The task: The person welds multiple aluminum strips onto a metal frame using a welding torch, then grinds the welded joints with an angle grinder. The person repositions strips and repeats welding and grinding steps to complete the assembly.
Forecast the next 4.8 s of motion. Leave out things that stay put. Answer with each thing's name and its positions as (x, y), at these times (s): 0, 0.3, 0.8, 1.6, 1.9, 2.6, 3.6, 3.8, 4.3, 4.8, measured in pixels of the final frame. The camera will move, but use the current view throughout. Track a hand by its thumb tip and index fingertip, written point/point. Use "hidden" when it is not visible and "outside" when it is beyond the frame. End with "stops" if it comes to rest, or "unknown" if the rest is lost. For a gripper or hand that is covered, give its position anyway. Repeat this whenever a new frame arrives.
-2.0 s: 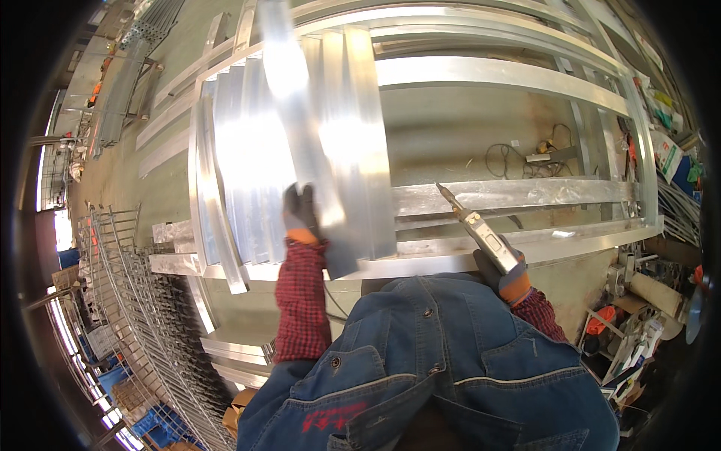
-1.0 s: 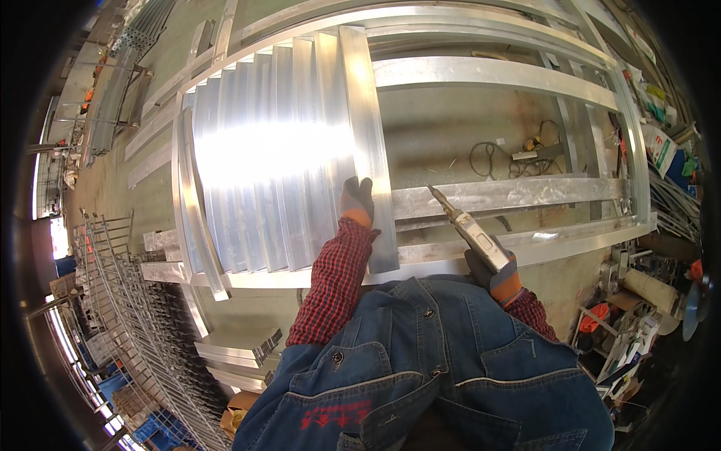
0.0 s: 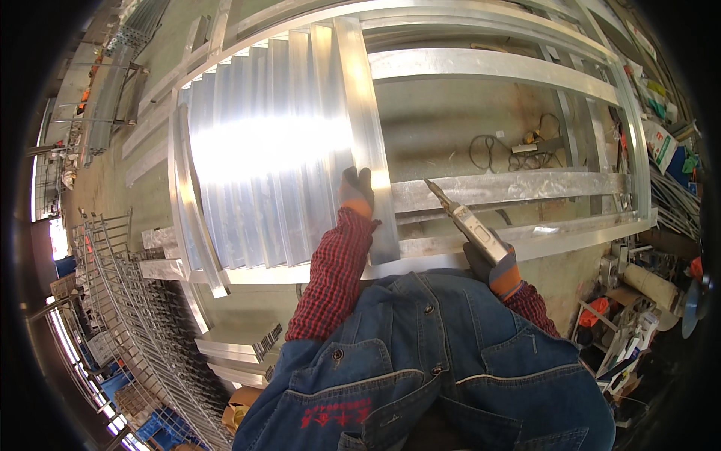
handheld welding torch: (474, 229) (477, 227) (475, 229) (479, 217) (473, 214) (437, 224) stops
aluminum strip: (367, 135) (371, 151) (368, 155) (367, 158) stops
right hand: (468, 250)/(472, 238) (471, 251)/(474, 237) (480, 252)/(472, 233) (495, 243)/(483, 231) (494, 231)/(478, 220) (470, 219)/(463, 217) (457, 232)/(450, 227) (454, 232)/(448, 228) (457, 229)/(452, 227) (453, 235)/(448, 229)

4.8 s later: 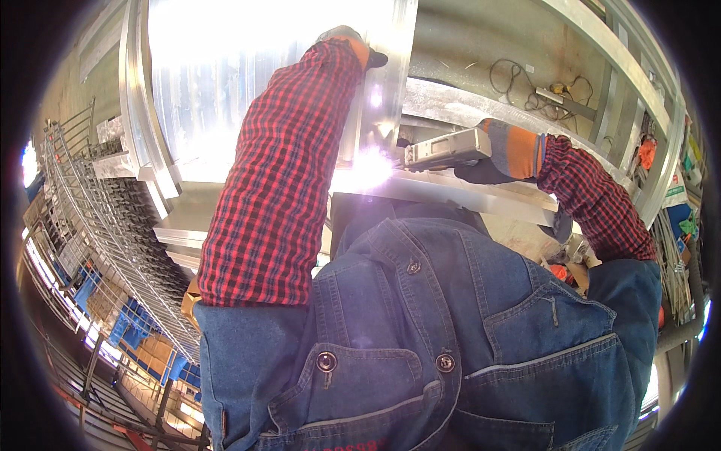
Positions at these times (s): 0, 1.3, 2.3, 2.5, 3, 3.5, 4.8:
handheld welding torch: (445, 149) (494, 165) (452, 193) (480, 192) (539, 206) (537, 205) (545, 198)
aluminum strip: (390, 45) (395, 12) stops
aluminum strip: (136, 92) (136, 92) (134, 71) (181, 34) (431, 28) (433, 23) (428, 45)
left hand: (384, 60)/(351, 64) (373, 57)/(355, 54) (143, 118)/(143, 117) (202, 88)/(194, 77) (399, 50)/(388, 46) (404, 47)/(392, 43) (407, 52)/(385, 46)
right hand: (468, 168)/(462, 158) (498, 183)/(495, 164) (433, 212)/(444, 200) (463, 213)/(474, 201) (520, 221)/(530, 210) (523, 220)/(533, 206) (526, 213)/(536, 197)

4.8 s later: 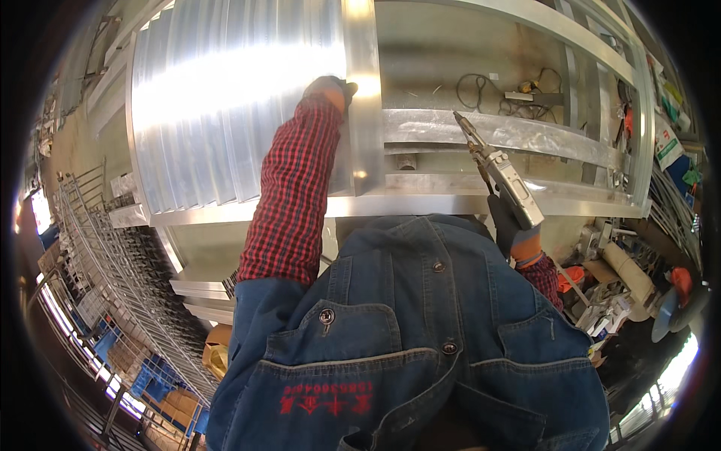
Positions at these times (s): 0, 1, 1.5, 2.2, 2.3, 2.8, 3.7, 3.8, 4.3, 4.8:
handheld welding torch: (507, 184) (515, 145) (443, 156) (419, 159) (419, 162) (416, 165) (414, 162) (413, 160) (419, 159) (426, 158)
right hand: (492, 203)/(498, 185) (538, 188)/(531, 164) (477, 185)/(473, 172) (447, 172)/(440, 165) (459, 170)/(449, 165) (453, 174)/(445, 171) (440, 184)/(434, 176) (436, 184)/(433, 176) (443, 181)/(442, 174) (452, 181)/(447, 172)

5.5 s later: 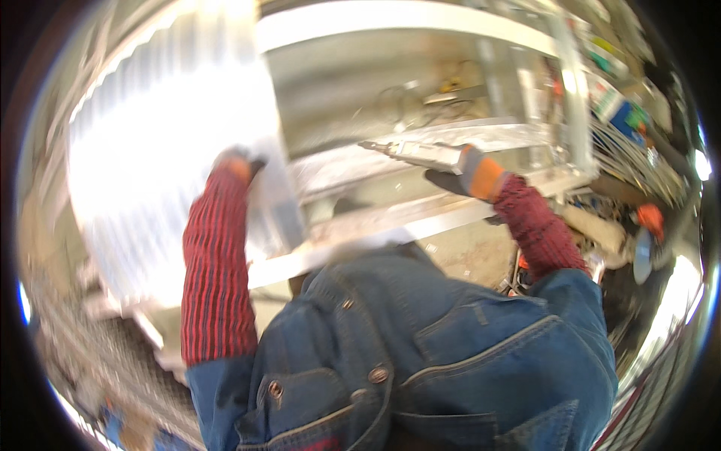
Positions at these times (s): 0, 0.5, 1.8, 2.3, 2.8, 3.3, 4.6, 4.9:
handheld welding torch: (422, 154) (479, 142) (482, 172) stops
left hand: (260, 162)/(240, 156) (247, 163)/(230, 163) (260, 292)/(242, 286) (302, 322)/(294, 319) (319, 330)/(318, 327) (314, 344)/(317, 347) (221, 355)/(228, 348) (217, 341)/(224, 337)
right hand: (433, 179)/(430, 161) (468, 154)/(477, 147) (469, 181)/(494, 162) (368, 223)/(370, 202) (291, 268)/(276, 253) (253, 277)/(251, 259) (211, 345)/(217, 345) (208, 318)/(217, 316)

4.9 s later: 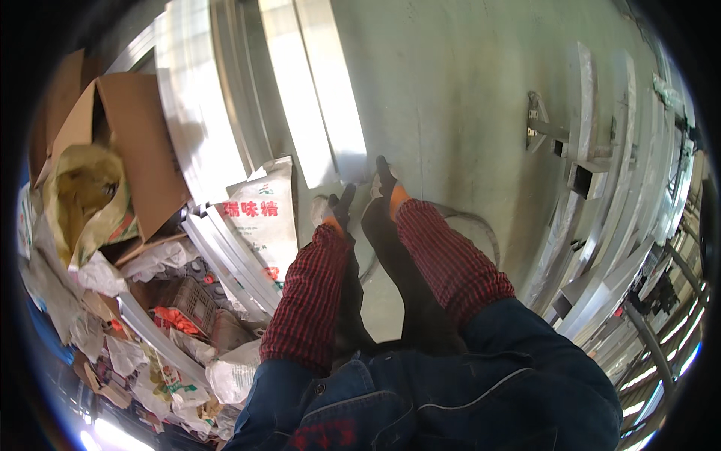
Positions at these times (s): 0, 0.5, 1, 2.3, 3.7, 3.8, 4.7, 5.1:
bundle of aluminum strips: (315, 79) (309, 81) (323, 61) (594, 349) (581, 365) (581, 362) (578, 349) (577, 346)
left hand: (353, 190)/(345, 194) (352, 193)/(337, 177) (348, 179)/(344, 163) (506, 402)/(521, 371) (538, 376)/(547, 373) (535, 375)/(545, 370) (539, 365)/(557, 353) (532, 370)/(548, 357)
right hand: (382, 161)/(373, 172) (368, 145)/(356, 156) (374, 135)/(356, 148) (514, 378)/(504, 362) (542, 372)/(537, 365) (540, 370)/(537, 364) (528, 365)/(532, 353) (525, 359)/(526, 350)

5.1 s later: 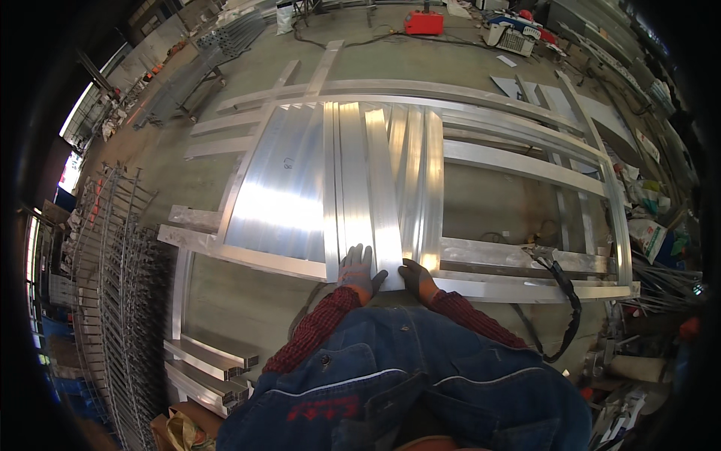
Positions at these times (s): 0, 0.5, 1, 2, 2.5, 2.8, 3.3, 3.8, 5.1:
bundle of aluminum strips: (354, 192) (351, 187) (347, 191) (339, 200) (328, 203) (319, 203) (314, 201) (322, 210) (322, 210)
aluminum strip: (383, 192) (398, 194) (398, 194) (398, 194) (397, 196) (389, 195) stops
left hand: (383, 273)/(365, 247) (374, 296)/(361, 255) (367, 289)/(360, 254) (369, 293)/(362, 256) (364, 295)/(353, 255) (362, 296)/(352, 257) (358, 289)/(358, 261) (337, 276)/(313, 253) (322, 290)/(323, 278)
right hand: (399, 270)/(399, 262) (374, 282)/(386, 269) (374, 286)/(380, 270) (370, 287)/(374, 275) (391, 280)/(398, 272) (361, 288)/(372, 282) (372, 291)/(377, 292) (392, 281)/(398, 272) (323, 270)/(324, 264)

